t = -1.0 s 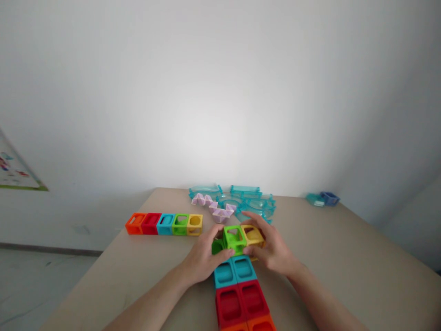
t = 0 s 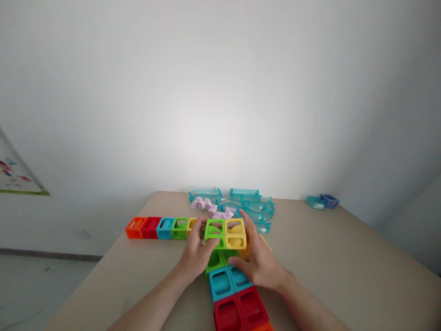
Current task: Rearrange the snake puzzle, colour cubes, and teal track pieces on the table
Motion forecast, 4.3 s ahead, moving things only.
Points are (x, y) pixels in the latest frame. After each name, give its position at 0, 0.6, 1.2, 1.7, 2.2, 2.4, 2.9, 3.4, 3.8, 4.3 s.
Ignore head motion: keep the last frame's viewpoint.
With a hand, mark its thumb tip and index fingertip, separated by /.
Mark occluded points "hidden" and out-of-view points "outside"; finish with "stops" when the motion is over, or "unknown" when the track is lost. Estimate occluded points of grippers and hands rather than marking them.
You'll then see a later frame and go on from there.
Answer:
green and yellow cube pair: (225, 234) (135, 243) (140, 241) stops
blue, red and orange cube row: (228, 313) (228, 313) (228, 313) (228, 313) (228, 313) (228, 315) (230, 311) (228, 311) (223, 310) (202, 299)
row of two green and two yellow cubes: (234, 256) (234, 256) (234, 256) (234, 256) (234, 256) (234, 256) (234, 256) (234, 256) (247, 254) (255, 252)
orange cube: (264, 328) (264, 328) (264, 328) (264, 328) (264, 328) (264, 328) (264, 328) (264, 328) outside outside
left hand: (218, 235)/(213, 223) (123, 245)/(122, 232) (133, 253)/(138, 230) outside/(226, 330) outside outside outside outside (216, 330)/outside (189, 327)/(203, 330)
right hand: (234, 257)/(241, 211) (231, 259)/(226, 228) (231, 259)/(223, 240) (234, 266)/(222, 244) (228, 270)/(214, 263) (229, 269)/(215, 262) (231, 270)/(220, 264) (230, 275)/(221, 264) (237, 301)/(219, 260) (237, 290)/(227, 253)

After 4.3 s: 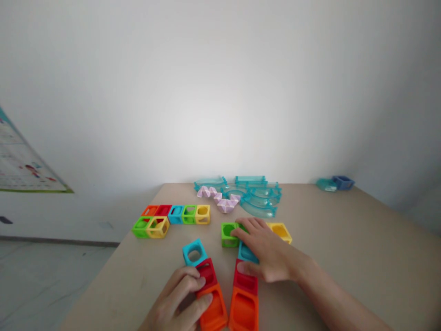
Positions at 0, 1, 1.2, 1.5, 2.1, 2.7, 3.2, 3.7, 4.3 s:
row of five colour cubes: (176, 214) (176, 214) (176, 214) (176, 214) (181, 209) (191, 211) stops
green and yellow cube pair: (151, 227) (151, 227) (151, 227) (151, 227) (143, 224) (153, 225) (152, 226) (152, 225) (162, 227)
blue, red and orange cube row: (205, 276) (188, 241) (188, 236) (187, 231) (191, 227) (202, 227) (200, 230) stops
row of two green and two yellow cubes: (255, 234) (262, 234) (262, 235) (262, 234) (261, 233) (255, 239) (256, 248) (257, 251) (251, 256)
red and blue cube pair: (247, 264) (258, 262) (257, 262) (256, 261) (254, 259) (239, 268) (241, 280) (240, 282) (233, 289)
orange cube: (244, 311) (235, 280) (234, 280) (234, 279) (231, 275) (213, 274) (209, 285) (206, 284) (198, 293)
left hand: (196, 299)/(210, 302) (188, 265)/(199, 240) (191, 248)/(199, 230) (195, 239)/(192, 223) (183, 225)/(180, 211) (193, 227)/(189, 212) (193, 228)/(188, 215) (194, 230)/(189, 216) (204, 279)/(202, 274)
right hand: (241, 269)/(231, 237) (250, 256)/(242, 246) (250, 257)/(242, 246) (250, 257)/(243, 245) (247, 255)/(240, 245) (232, 254)/(230, 249) (229, 267)/(229, 258) (228, 268)/(230, 259) (218, 277)/(226, 264)

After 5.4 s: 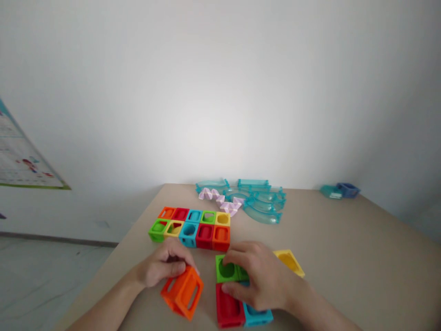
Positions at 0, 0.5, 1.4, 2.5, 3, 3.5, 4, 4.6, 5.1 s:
row of two green and two yellow cubes: (258, 267) (260, 270) (256, 269) (196, 273) (186, 266) (183, 269) (184, 264) (170, 267) (170, 267)
red and blue cube pair: (243, 305) (242, 304) (240, 303) (171, 298) (161, 288) (158, 291) (160, 289) (164, 279) (179, 305)
orange cube: (183, 291) (167, 256) (202, 308) (133, 296) (128, 283) (123, 286) (124, 288) (125, 289) outside
left hand: (185, 265)/(194, 273) (166, 237)/(173, 236) (202, 294)/(215, 270) (170, 218)/(170, 215) (172, 230)/(175, 215) (172, 251)/(181, 220) (172, 254)/(181, 232) (175, 255)/(179, 243) (174, 255)/(177, 244)
right hand: (225, 289)/(228, 273) (226, 287)/(226, 269) (257, 263)/(248, 256) (229, 284)/(226, 264) (215, 278)/(214, 254) (215, 283)/(203, 262) (217, 275)/(204, 258) (129, 320)/(132, 301) outside

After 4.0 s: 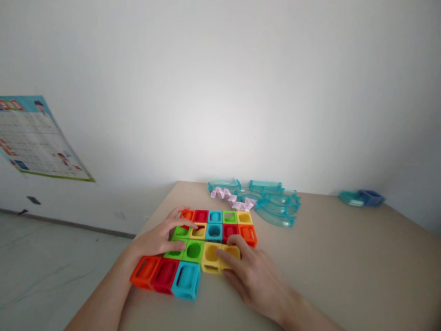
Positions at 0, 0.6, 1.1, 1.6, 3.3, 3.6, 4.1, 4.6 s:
row of five colour cubes: (215, 217) (215, 217) (215, 217) (215, 217) (215, 217) (215, 217) (205, 212) (167, 201)
green and yellow cube pair: (190, 232) (190, 232) (190, 232) (190, 232) (190, 232) (190, 232) (176, 220) (139, 212)
blue, red and orange cube row: (231, 233) (231, 233) (231, 233) (231, 233) (231, 233) (231, 233) (216, 226) (176, 212)
row of two green and two yellow cubes: (203, 255) (192, 255) (192, 255) (192, 255) (192, 255) (192, 255) (185, 240) (143, 226)
red and blue cube pair: (176, 278) (179, 269) (193, 295) hidden (225, 280) (207, 280) (200, 273) (154, 248)
orange cube: (145, 272) (145, 273) (151, 317) hidden (236, 253) (236, 253) (227, 251) (183, 229)
left hand: (186, 247)/(194, 227) (189, 248)/(192, 237) (188, 247)/(190, 238) (183, 237)/(183, 235) (182, 239)/(183, 235) (181, 232)/(181, 233) (197, 237)/(203, 216) (161, 230)/(166, 215)
right hand: (229, 271)/(216, 254) (148, 301)/(150, 285) outside unknown

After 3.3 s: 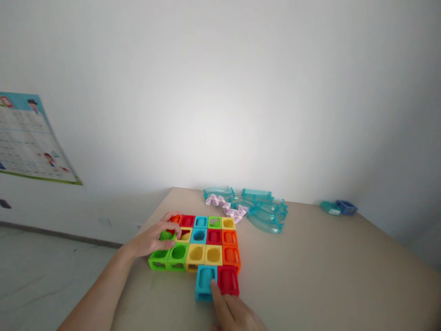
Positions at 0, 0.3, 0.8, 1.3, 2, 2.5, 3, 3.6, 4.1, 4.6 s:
row of five colour cubes: (201, 222) (201, 222) (203, 216) (164, 206) (194, 184) stops
green and yellow cube pair: (176, 235) (176, 235) (176, 224) (135, 216) (175, 188) (182, 187) stops
blue, red and orange cube row: (214, 237) (214, 237) (209, 232) (170, 217) (202, 191) (208, 187) stops
row of two green and two yellow cubes: (187, 257) (187, 257) (185, 241) (140, 230) (183, 197) stops
red and blue cube pair: (218, 282) (201, 279) (201, 269) (151, 252) (192, 210) (201, 204) stops
orange cube: (232, 258) (232, 258) (221, 254) (178, 234) (207, 203) (215, 200) stops
lilac snake puzzle: (228, 208) (228, 208) (228, 208) (228, 208) (234, 213) (236, 225) (223, 221) (217, 214) (214, 211) (213, 212)
curved teal track piece: (265, 222) (265, 222) (265, 222) (265, 222) (279, 230) (283, 230) stops
left hand: (177, 244)/(177, 240) (176, 237)/(175, 239) (191, 242)/(197, 222) (154, 236)/(160, 220) (195, 202)/(195, 193) (240, 252)/(250, 226) (215, 218)/(221, 217) (234, 230)/(232, 222) (231, 224)/(227, 222) (228, 218)/(223, 221)
right hand: (211, 315)/(207, 285) (209, 300)/(210, 284) (216, 288)/(212, 245) (231, 238)/(226, 227) (250, 224)/(248, 212) (256, 239)/(243, 229) (249, 230)/(241, 215) (231, 233)/(231, 226) (228, 239)/(232, 249) (237, 243)/(233, 243)

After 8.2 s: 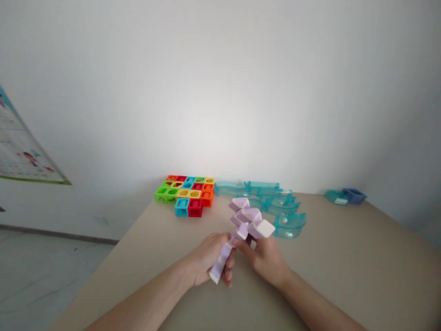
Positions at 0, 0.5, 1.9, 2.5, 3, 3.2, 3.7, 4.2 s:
lilac snake puzzle: (242, 232) (238, 230) (247, 232) (247, 224) (247, 236) (244, 238) (242, 230) (244, 235)
left hand: (234, 232)/(235, 249) (241, 245)/(238, 248) (233, 238)/(242, 249) (238, 233)/(238, 238) (242, 249)/(249, 267) (243, 241)/(242, 268) (234, 230)/(245, 249) (235, 232)/(247, 252)
right hand: (235, 239)/(239, 239) (234, 233)/(245, 244) (262, 225)/(246, 222) (255, 216)/(249, 216) (251, 221)/(243, 225) (247, 226)/(240, 226) (259, 232)/(246, 215) (258, 237)/(248, 230)

